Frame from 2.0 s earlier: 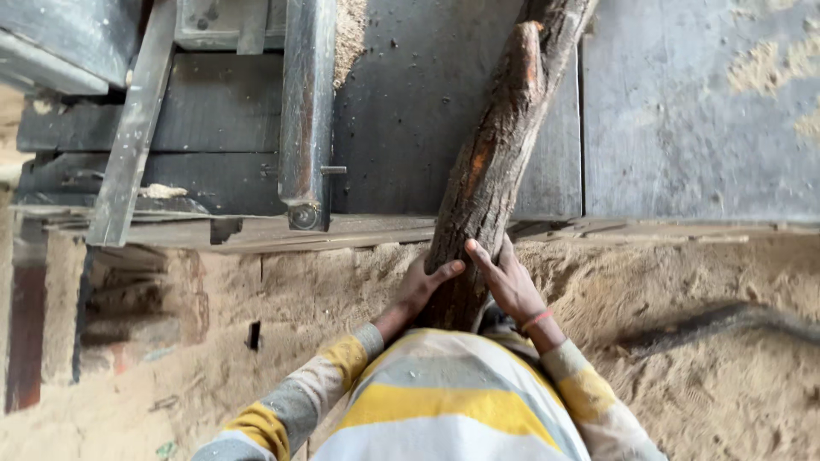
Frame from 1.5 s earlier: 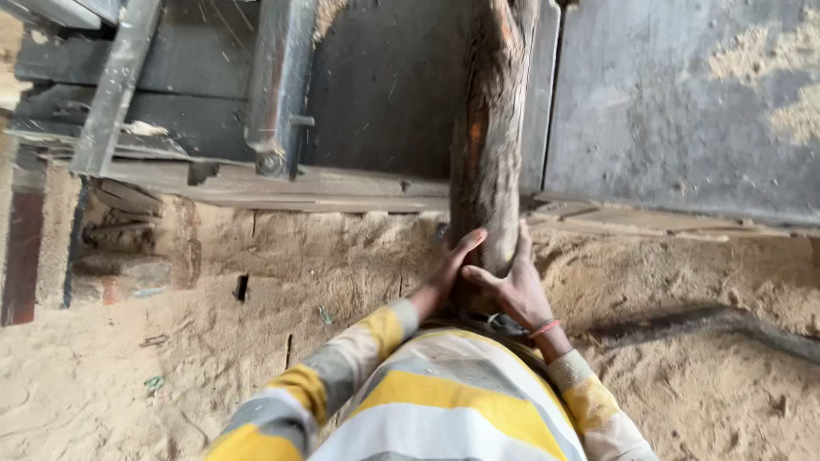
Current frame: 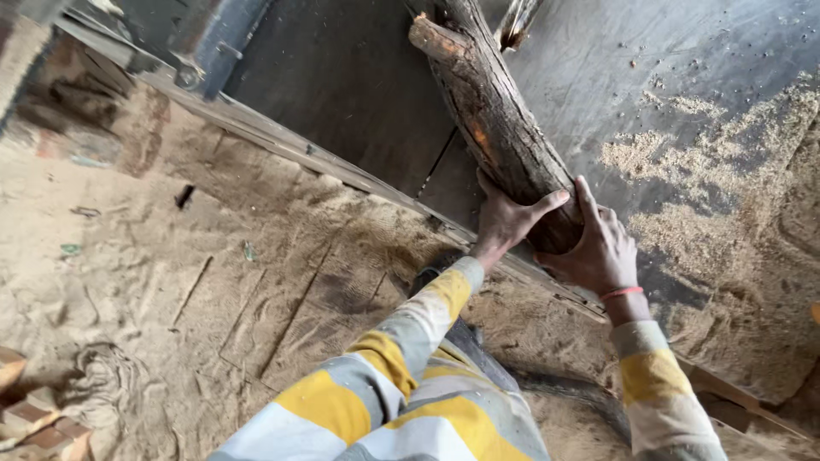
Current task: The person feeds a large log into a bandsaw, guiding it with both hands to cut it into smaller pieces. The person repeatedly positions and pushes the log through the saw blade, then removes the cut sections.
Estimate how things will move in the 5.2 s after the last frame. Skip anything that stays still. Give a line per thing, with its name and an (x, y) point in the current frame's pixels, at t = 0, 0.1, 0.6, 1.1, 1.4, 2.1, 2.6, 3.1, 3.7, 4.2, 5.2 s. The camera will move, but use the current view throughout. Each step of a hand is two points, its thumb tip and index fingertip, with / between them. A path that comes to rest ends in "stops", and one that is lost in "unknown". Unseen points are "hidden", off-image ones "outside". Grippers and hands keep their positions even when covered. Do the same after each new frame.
rough-barked log with short stub: (493, 115) (497, 104) (521, 78) (551, 106) (568, 116) hidden hidden hidden hidden hidden hidden
furrowed log with forked end: hidden hidden hidden hidden hidden hidden outside outside (746, 256) (646, 251) (415, 271)
left hand: (563, 196)/(485, 164) (567, 191)/(504, 152) (601, 165)/(539, 142) (608, 154)/(539, 145) (608, 134)/(540, 127) (600, 189)/(571, 161) (649, 289)/(652, 256) (767, 340)/(732, 287) (522, 294)/(534, 232) (486, 412)/(487, 354) (273, 372)/(272, 323)
right hand: (538, 258)/(585, 176) (539, 248)/(589, 171) (559, 195)/(610, 126) (568, 182)/(625, 120) (572, 164)/(624, 95) (637, 82)/(715, 64) (679, 321)/(682, 318) (687, 372)/(676, 366) (609, 358)/(584, 340) (606, 406)/(585, 379) (391, 366)/(389, 337)

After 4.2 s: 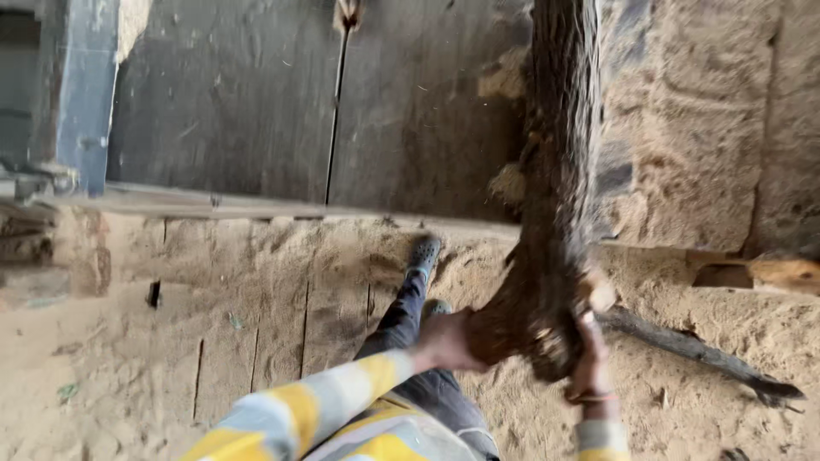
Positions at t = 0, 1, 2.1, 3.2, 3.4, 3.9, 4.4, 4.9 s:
furrowed log with forked end: (557, 160) (348, 269) (283, 219) (249, 127) (258, 124) (294, 105) (331, 92) (312, 108)
left hand: (488, 370)/(472, 317) (272, 422)/(253, 377) (214, 373)/(198, 320) (224, 261)/(206, 221) (281, 274)/(257, 239) (345, 246)/(311, 205) (333, 220)/(301, 164) (354, 247)/(336, 206)
right hand: (588, 316)/(567, 300) (386, 367)/(377, 341) (354, 318)/(362, 295) (328, 222)/(339, 213) (318, 240)/(353, 219) (348, 176)/(397, 147) (320, 155)/(396, 121) (341, 185)/(409, 147)

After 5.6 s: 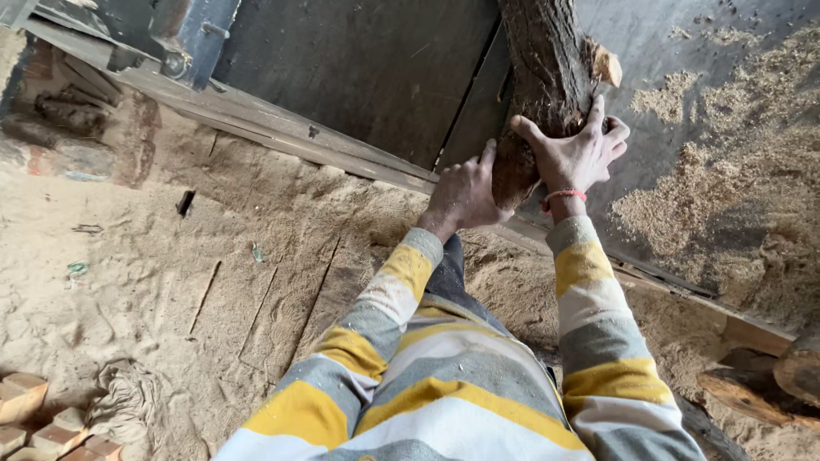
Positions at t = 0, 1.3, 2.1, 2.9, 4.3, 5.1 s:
furrowed log with forked end: (548, 64) (654, 23) (654, 23) hidden hidden hidden
thick curved knotty log: (784, 378) (784, 378) (803, 281) (552, 285) (461, 278) (395, 334)
left hand: (510, 209)/(486, 138) (721, 225)/(708, 153) (687, 392)/(663, 294) (373, 336)/(401, 279) (273, 337)/(298, 284) (255, 433)/(263, 368)
right hand: (516, 125)/(605, 98) (815, 398)/outside (720, 391)/(679, 384) (478, 370)/(463, 363) (384, 375)/(395, 354) (380, 431)/(405, 402)

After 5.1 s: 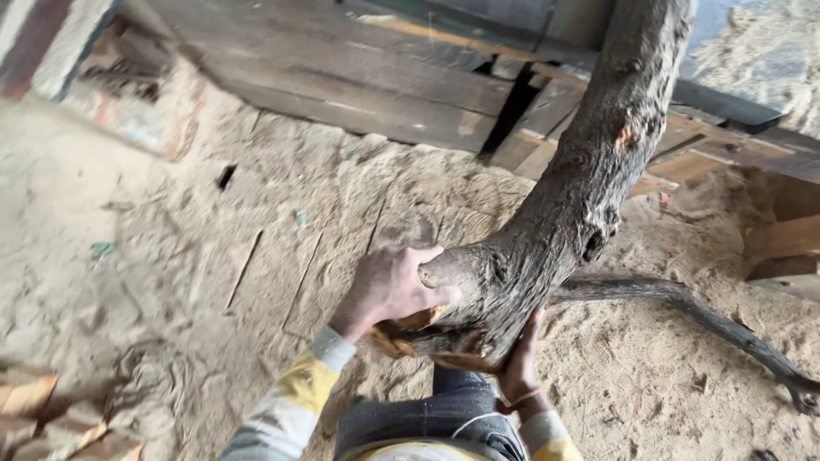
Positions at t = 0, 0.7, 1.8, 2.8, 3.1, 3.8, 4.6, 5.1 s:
thick curved knotty log: (589, 179) (543, 233) (613, 112) (647, 53) (640, 120) (578, 141) (626, 57) outside
left hand: (456, 294)/(432, 253) (425, 416)/(409, 367) (561, 285)/(533, 247) (563, 190)/(554, 168) (542, 287)/(533, 262) (518, 343)/(508, 324) (569, 234)/(554, 212) (577, 161)/(562, 143)
right hand: (544, 317)/(539, 312) (550, 378)/(528, 361) (642, 244)/(632, 252) (654, 182)/(636, 185) (644, 259)/(631, 267) (610, 284)/(602, 277) (644, 204)/(638, 202) (651, 146)/(644, 148)

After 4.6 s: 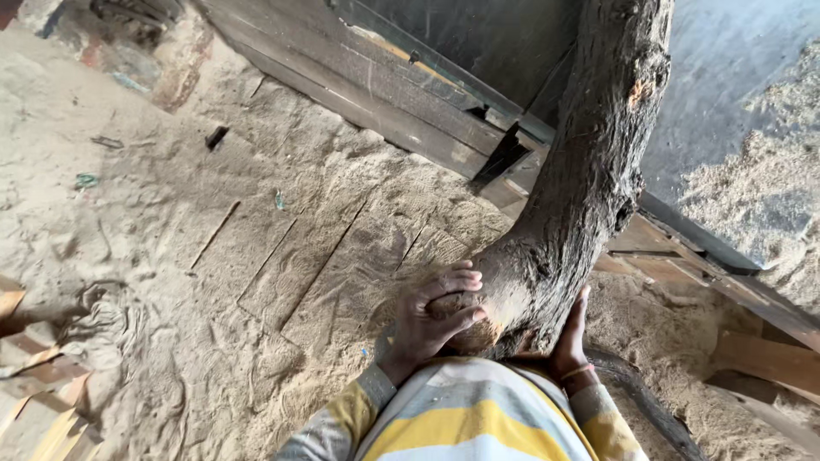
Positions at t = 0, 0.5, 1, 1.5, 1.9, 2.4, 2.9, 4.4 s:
thick curved knotty log: (596, 154) (619, 100) (651, 56) (632, 136) (599, 180) (570, 219) (597, 127) (685, 30)
left hand: (484, 312)/(477, 286) (515, 242)/(508, 219) (559, 157)/(552, 144) (516, 278)/(517, 269) (452, 346)/(454, 327) (397, 411)/(399, 396) (561, 307)/(538, 261) (673, 127)/(647, 88)
right hand: (586, 294)/(587, 287) (610, 240)/(609, 237) (649, 179)/(614, 187) (613, 276)/(583, 272) (570, 336)/(574, 329) (556, 387)/(544, 376) (621, 259)/(581, 261) (688, 141)/(670, 144)

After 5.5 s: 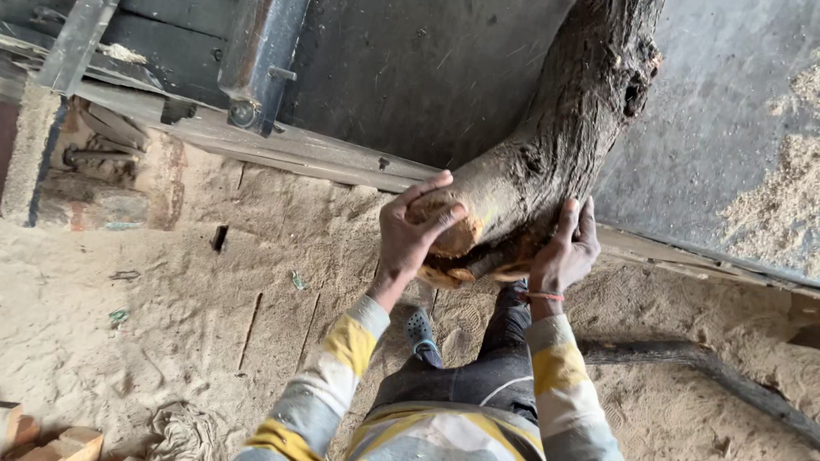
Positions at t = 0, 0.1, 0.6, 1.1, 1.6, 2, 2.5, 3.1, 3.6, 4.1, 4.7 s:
thick curved knotty log: (583, 109) (578, 100) (579, 50) (581, 20) (571, 19) outside outside outside outside outside hidden
left hand: (454, 214)/(444, 184) (455, 195)/(444, 165) (474, 116)/(462, 95) (497, 56)/(486, 43) (503, 13)/outside outside outside (613, 186)/(607, 154) (710, 250)/(727, 201) (704, 245)/(698, 210) (741, 256)/(736, 192)
right hand: (578, 204)/(595, 200) (571, 190)/(589, 187) (592, 126)/(604, 128) (621, 80)/(621, 87) (638, 27)/(642, 20) (638, 27)/(637, 19) outside (676, 199)/(678, 196) outside outside (698, 258)/(689, 249)

